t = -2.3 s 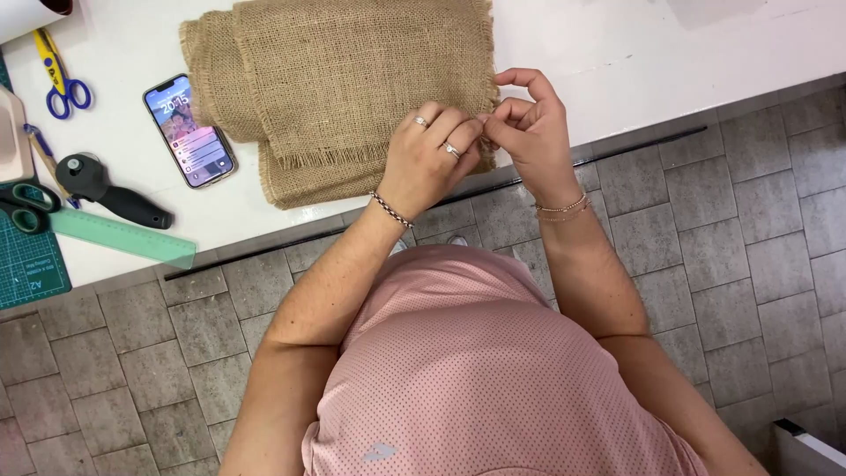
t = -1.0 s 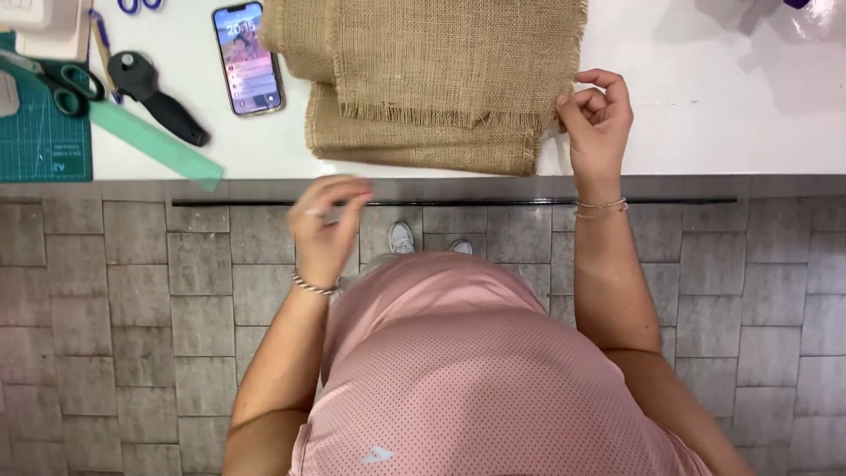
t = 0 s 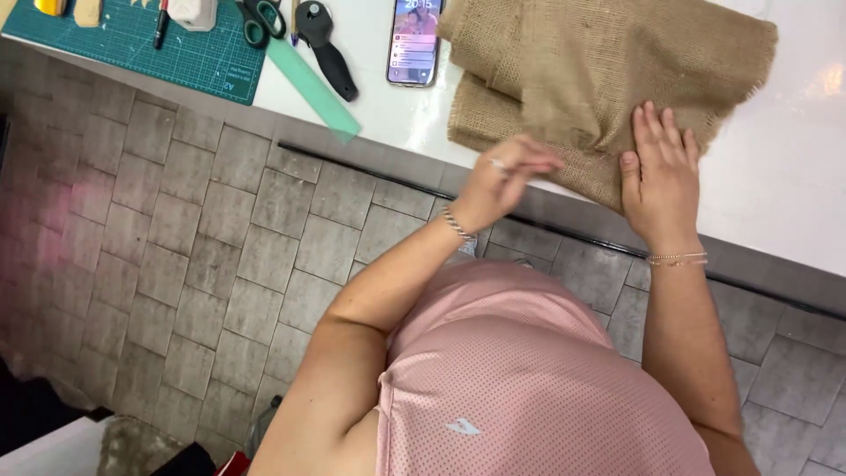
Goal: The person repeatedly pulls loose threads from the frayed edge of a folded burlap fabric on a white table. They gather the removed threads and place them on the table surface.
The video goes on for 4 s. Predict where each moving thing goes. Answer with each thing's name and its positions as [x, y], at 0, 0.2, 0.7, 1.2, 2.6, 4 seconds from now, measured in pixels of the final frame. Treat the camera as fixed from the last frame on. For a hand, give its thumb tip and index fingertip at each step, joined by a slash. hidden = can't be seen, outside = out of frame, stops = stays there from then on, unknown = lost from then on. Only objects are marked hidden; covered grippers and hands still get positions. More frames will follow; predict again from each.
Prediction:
folded burlap fabric: [601, 86] [596, 92] [602, 89] [581, 127] [581, 127] [583, 143]
bunch of loose burlap threads: hidden hidden [256, 148] [493, 154] [818, 155] hidden
left hand: [536, 164]/[555, 164] [430, 119]/[442, 142] [272, 132]/[260, 121] [491, 159]/[496, 152] [602, 195]/[601, 195] [731, 142]/[727, 130]
right hand: [629, 150]/[637, 110] [630, 152]/[639, 110] [624, 132]/[635, 99] [492, 146]/[485, 135] [832, 105]/[814, 115] [728, 136]/[771, 159]

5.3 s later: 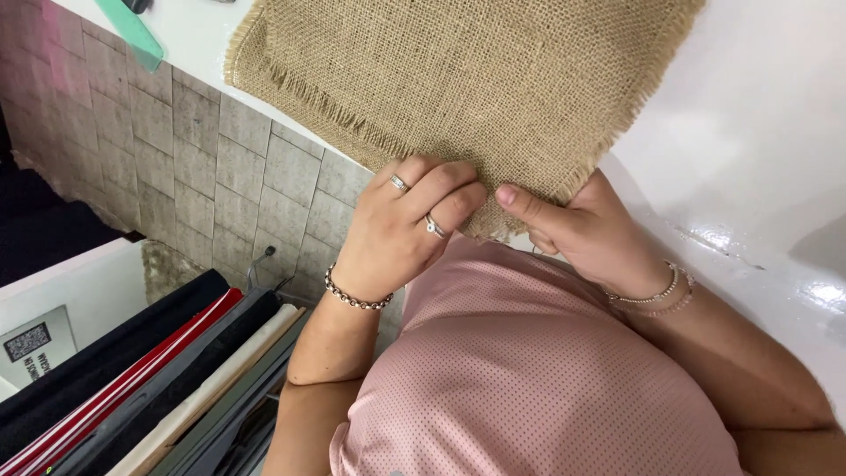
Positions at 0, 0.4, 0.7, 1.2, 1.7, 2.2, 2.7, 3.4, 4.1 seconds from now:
folded burlap fabric: [463, 90] [453, 90] [444, 91] [435, 96] [429, 73] [420, 72] [443, 80] [438, 80] [446, 76]
bunch of loose burlap threads: hidden [526, 248] [525, 242] [526, 237] [533, 235] [544, 231] [544, 227] [525, 236] [541, 229]
left hand: [470, 194]/[484, 185] [469, 201]/[471, 194] [445, 223]/[447, 217] [470, 246]/[459, 224] [444, 235]/[423, 232] [156, 128]/[186, 154] [93, 129]/[124, 163] [32, 63]/[76, 116] [256, 54]/[227, 115]
right hand: [502, 197]/[544, 220] [518, 179]/[510, 182] [516, 178]/[516, 198] [517, 165]/[529, 185] [517, 159]/[516, 172] [525, 155]/[547, 191] [530, 155]/[547, 182] [501, 169]/[546, 222] [538, 154]/[574, 209]

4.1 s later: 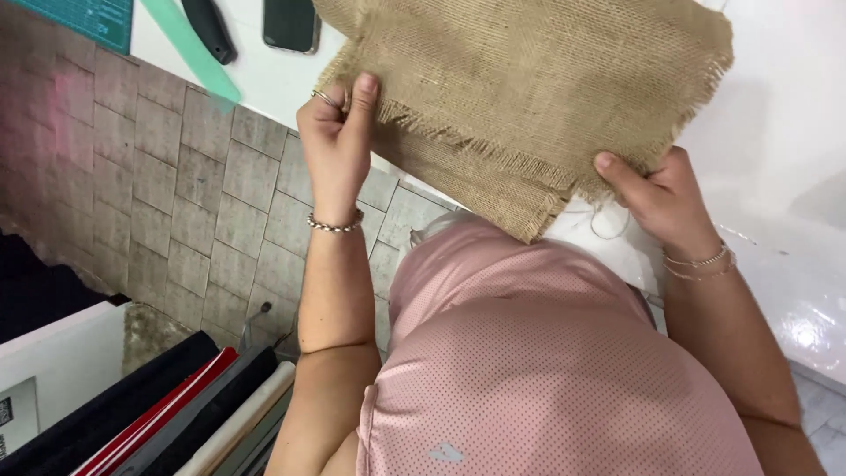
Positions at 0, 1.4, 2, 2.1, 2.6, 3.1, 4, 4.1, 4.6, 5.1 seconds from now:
folded burlap fabric: [522, 95] [529, 90] [526, 83] [520, 79] [518, 81] [532, 79] [516, 68] [509, 61] [489, 47] [489, 47]
bunch of loose burlap threads: [607, 222] [613, 215] [613, 215] [612, 215] [611, 215] [614, 215] [609, 220] [611, 224] [704, 231] [761, 213]
left hand: [369, 79]/[336, 130] [331, 128]/[349, 141] [456, 129]/[458, 110] [456, 129]/[463, 105] [457, 126]/[466, 129] [389, 137]/[408, 133] [248, 158]/[271, 171] [349, 169]/[364, 175] [643, 208]/[653, 204] [697, 240]/[727, 227]
right hand: [599, 158]/[637, 201] [632, 128]/[647, 170] [631, 128]/[632, 140] [634, 122]/[637, 135] [643, 136]/[646, 150] [658, 126]/[688, 169] [663, 112]/[651, 138] [697, 122]/[675, 132] [770, 268]/[762, 258] [748, 274]/[716, 252]

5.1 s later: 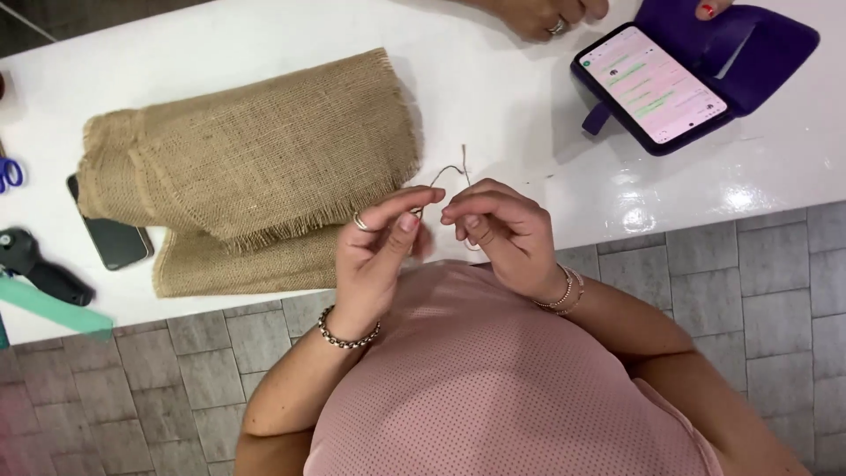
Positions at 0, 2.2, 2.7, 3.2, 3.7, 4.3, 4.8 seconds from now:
folded burlap fabric: [258, 169] [258, 169] [258, 169] [258, 169] [273, 180] [267, 181] [264, 175]
bunch of loose burlap threads: [452, 172] [494, 220] [565, 162] [604, 144] stops
right hand: [469, 212]/[446, 212] [618, 223]/[602, 224] [708, 148]/[722, 128] [457, 188]/[454, 141] [404, 167]/[420, 182] [402, 178]/[424, 199] [394, 175]/[419, 202]

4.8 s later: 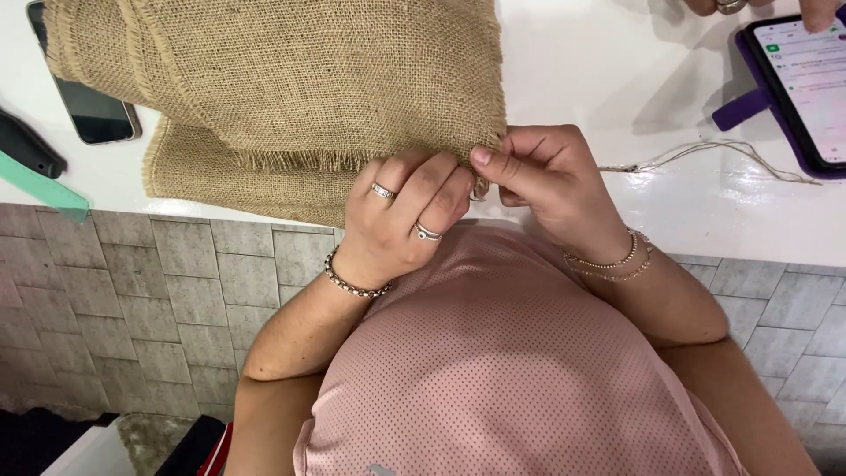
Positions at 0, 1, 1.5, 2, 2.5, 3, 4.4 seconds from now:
folded burlap fabric: [304, 95] [319, 95] [327, 94] [339, 103] [332, 98] [333, 100] [324, 96]
left hand: [473, 189]/[469, 174] [303, 227]/[312, 227] [401, 274]/[419, 270] [362, 192]/[336, 168] [351, 197]/[336, 185] [330, 175]/[327, 166] [335, 179]/[337, 161]
right hand: [476, 150]/[496, 189] [492, 90]/[498, 120] [441, 162]/[417, 174] [410, 159]/[409, 161] [393, 156]/[377, 154] [377, 150]/[354, 145] [358, 144]/[358, 125]

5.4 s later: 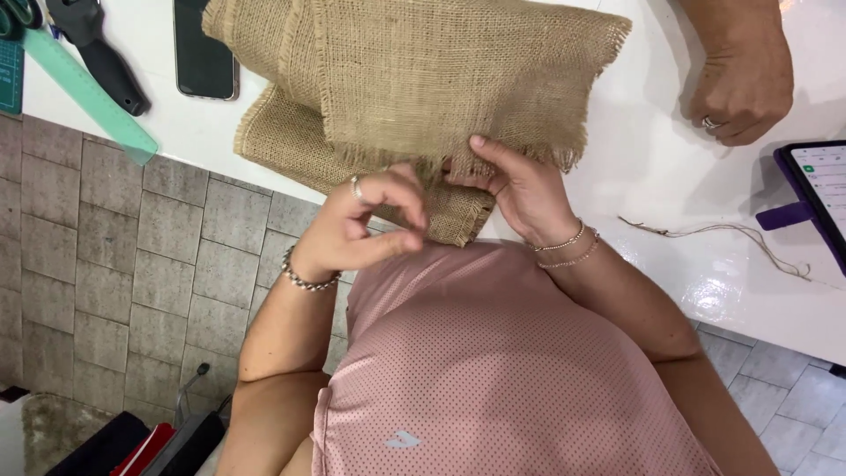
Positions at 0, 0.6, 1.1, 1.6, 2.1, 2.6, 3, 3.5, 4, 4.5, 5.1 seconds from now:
folded burlap fabric: [430, 103] [433, 101] [429, 93] [422, 90] [424, 85] [418, 84] stops
left hand: [425, 243]/[424, 225] [358, 139]/[343, 116] [371, 149]/[354, 123] [329, 133]/[346, 127] [348, 126]/[356, 131] [348, 128]/[354, 148] [351, 127]/[359, 153] [361, 132]/[362, 142] [359, 129]/[361, 141] [358, 132]/[360, 153] [347, 122]/[351, 140]
right hand: [480, 145]/[468, 143] [508, 136]/[493, 132] [442, 201]/[447, 185] [370, 158]/[369, 154] [381, 148]/[377, 142] [376, 152]/[376, 149] [371, 167]/[378, 160] [369, 170]/[376, 169] [386, 154]/[385, 147] [382, 150]/[379, 142] [384, 159]/[386, 157]

